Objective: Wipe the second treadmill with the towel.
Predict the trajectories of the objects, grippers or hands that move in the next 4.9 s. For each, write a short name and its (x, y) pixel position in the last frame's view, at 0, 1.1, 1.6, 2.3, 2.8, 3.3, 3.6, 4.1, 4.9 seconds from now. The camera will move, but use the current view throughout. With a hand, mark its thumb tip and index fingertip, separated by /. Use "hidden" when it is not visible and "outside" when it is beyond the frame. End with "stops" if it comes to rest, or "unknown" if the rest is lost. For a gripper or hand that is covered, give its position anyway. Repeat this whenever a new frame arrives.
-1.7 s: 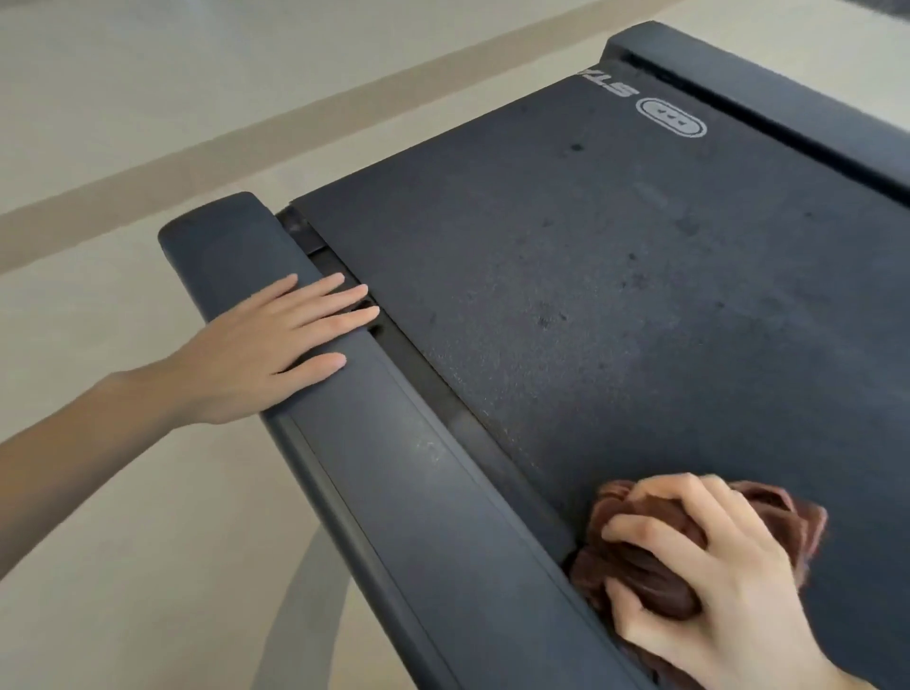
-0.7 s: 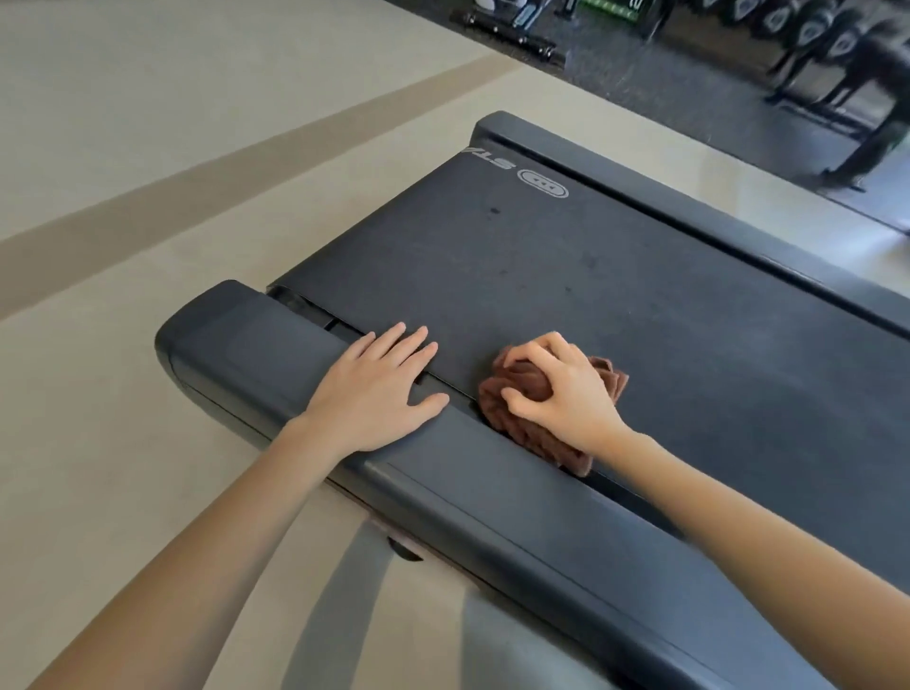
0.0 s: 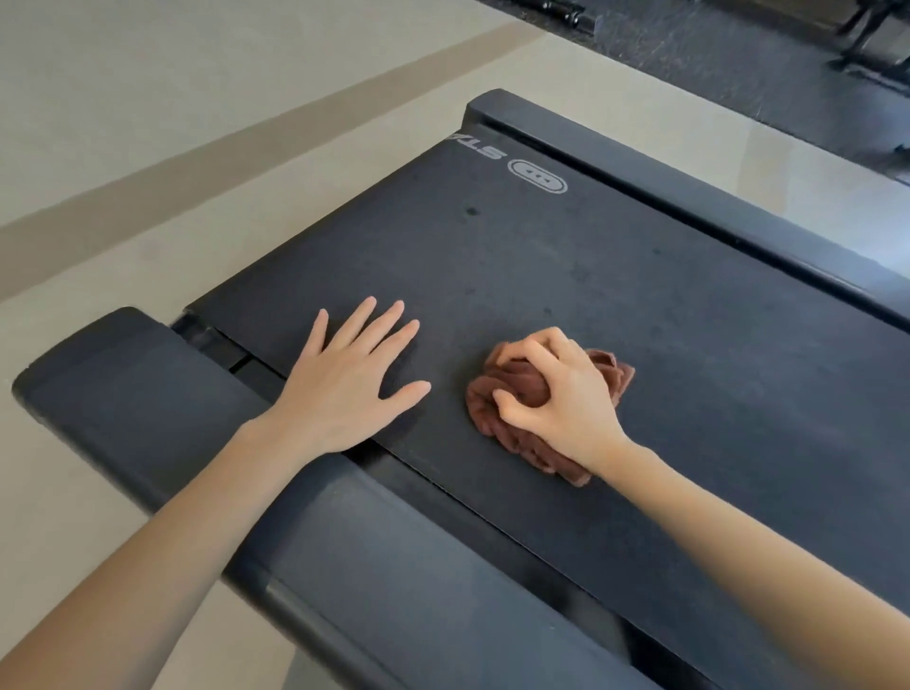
brown towel: (545, 405) (465, 284) (464, 337) (393, 333) (405, 427) (265, 314) (343, 380) (335, 250) (332, 225)
left hand: (424, 380)/(413, 314) (430, 388)/(415, 319) (323, 355)/(319, 297) (284, 346)/(297, 294) (190, 347)/(223, 317) (163, 353)/(197, 321) (163, 346)/(200, 307) (235, 323)/(237, 257) (207, 301)/(221, 269)
right hand: (498, 393)/(501, 367) (422, 280)/(419, 256) (411, 328)/(410, 312) (342, 318)/(355, 304) (374, 424)/(382, 391) (218, 298)/(243, 284) (307, 369)/(328, 353) (296, 224)/(312, 212) (292, 200)/(315, 195)

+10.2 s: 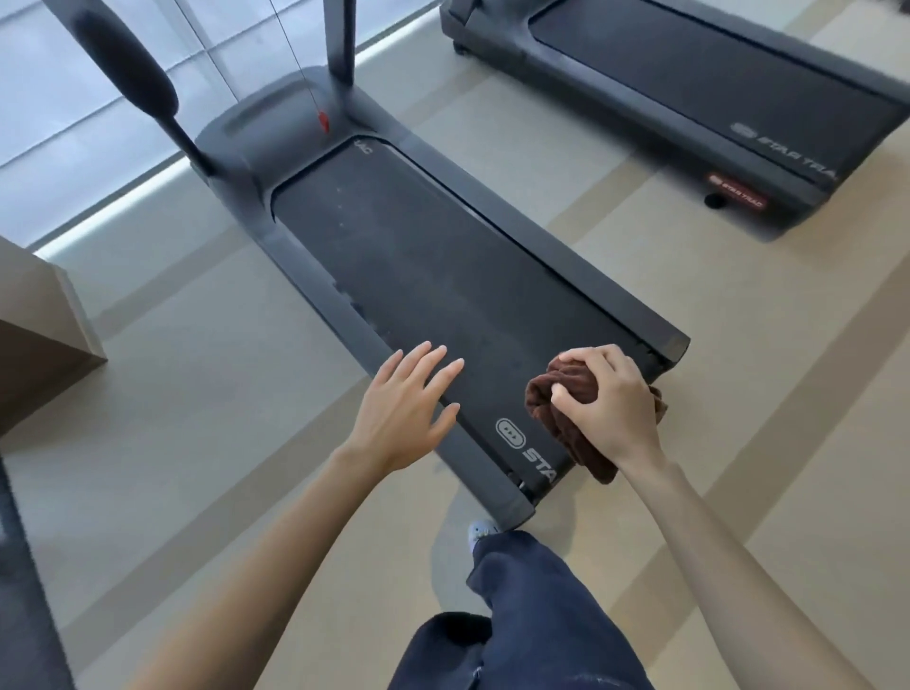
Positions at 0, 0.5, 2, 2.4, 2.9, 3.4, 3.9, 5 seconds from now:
brown towel: (587, 411) (488, 386) (412, 300) (370, 264) (339, 252) (345, 229) (340, 228) (310, 237)
left hand: (453, 402)/(456, 359) (386, 375)/(401, 336) (385, 306)/(398, 296) (340, 261)/(352, 250) (304, 245)/(311, 233) (309, 247)/(311, 234) (308, 247)/(312, 234) (277, 223)/(289, 214)
right hand: (558, 389)/(562, 366) (460, 356)/(476, 337) (401, 292)/(410, 281) (358, 259)/(368, 250) (328, 246)/(333, 236) (330, 224)/(335, 216) (324, 224)/(331, 217) (302, 230)/(308, 227)

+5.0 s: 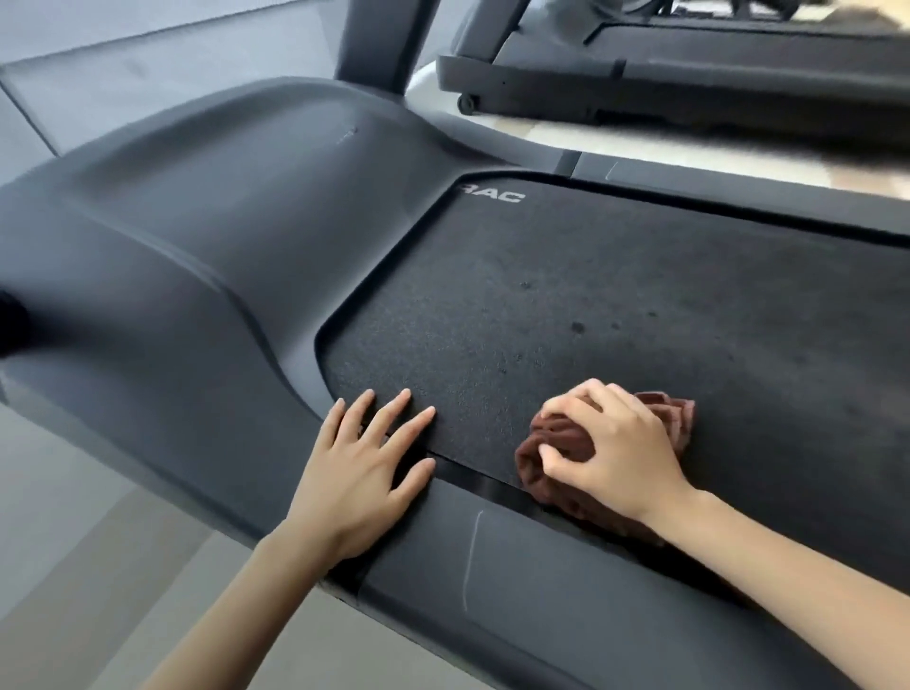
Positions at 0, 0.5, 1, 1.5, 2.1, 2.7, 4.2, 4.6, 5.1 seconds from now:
brown towel: (600, 462) (523, 433) (410, 327) (396, 335) (520, 350) (524, 322) (688, 368) (655, 443) (694, 504)
left hand: (428, 456)/(434, 397) (371, 419)/(353, 369) (368, 414)/(319, 367) (365, 415)/(316, 371) (452, 381)/(423, 326) (451, 366)/(425, 317) (516, 383)/(485, 349) (518, 410)/(492, 370) (541, 468)/(518, 404)
right hand: (545, 444)/(547, 423) (470, 427)/(476, 403) (361, 319)/(376, 297) (347, 330)/(366, 306) (473, 338)/(484, 321) (482, 313)/(488, 295) (643, 363)/(633, 336) (603, 438)/(600, 408) (641, 475)/(640, 444)

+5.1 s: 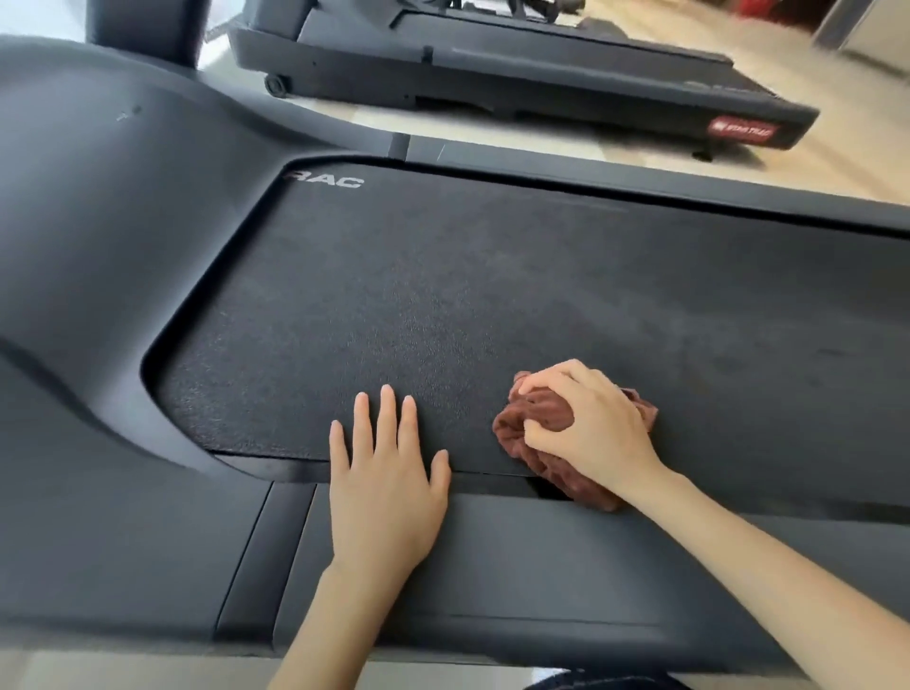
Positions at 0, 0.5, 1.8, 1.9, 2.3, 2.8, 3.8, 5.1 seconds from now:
brown towel: (569, 434) (582, 437) (608, 293) (622, 311) (716, 377) (704, 356) (896, 460) (803, 360)
left hand: (440, 442)/(404, 387) (439, 446)/(406, 389) (590, 403)/(528, 349) (586, 406)/(526, 351) (656, 380)/(590, 328) (663, 382)/(606, 328) (727, 369)/(687, 323) (733, 386)/(694, 357)
right hand: (525, 423)/(518, 396) (539, 404)/(548, 386) (570, 275)/(577, 266) (588, 294)/(588, 281) (667, 363)/(662, 347) (667, 335)/(665, 318) (835, 436)/(834, 415) (761, 326)/(761, 318)

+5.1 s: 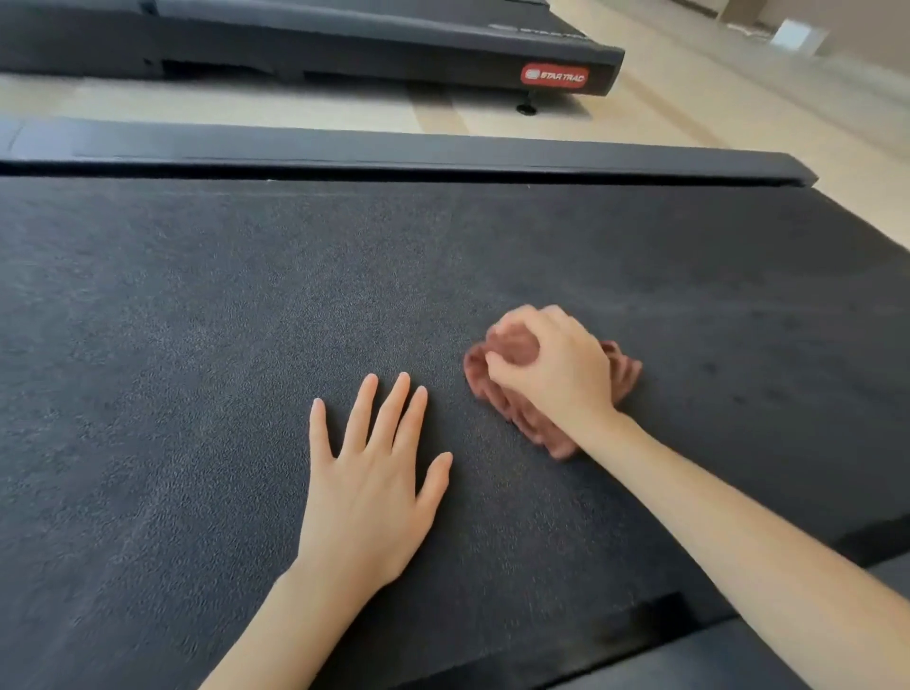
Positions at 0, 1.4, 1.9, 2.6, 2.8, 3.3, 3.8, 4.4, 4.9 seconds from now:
brown towel: (545, 387) (762, 537) (669, 407) (801, 499) (744, 433) (683, 366) (754, 345) (759, 374) (744, 350)
left hand: (441, 458)/(415, 409) (491, 511)/(470, 429) (569, 422)/(530, 356) (592, 405)/(538, 353) (585, 359)/(550, 309) (596, 352)/(547, 301) (662, 360)/(617, 307) (672, 359)/(617, 316) (666, 361)/(621, 308)
right hand: (489, 350)/(496, 334) (706, 476)/(723, 458) (619, 368)/(627, 352) (747, 513)/(736, 474) (694, 433)/(682, 406) (640, 339)/(642, 317) (715, 306)/(729, 299) (709, 339)/(719, 325) (706, 318)/(711, 304)

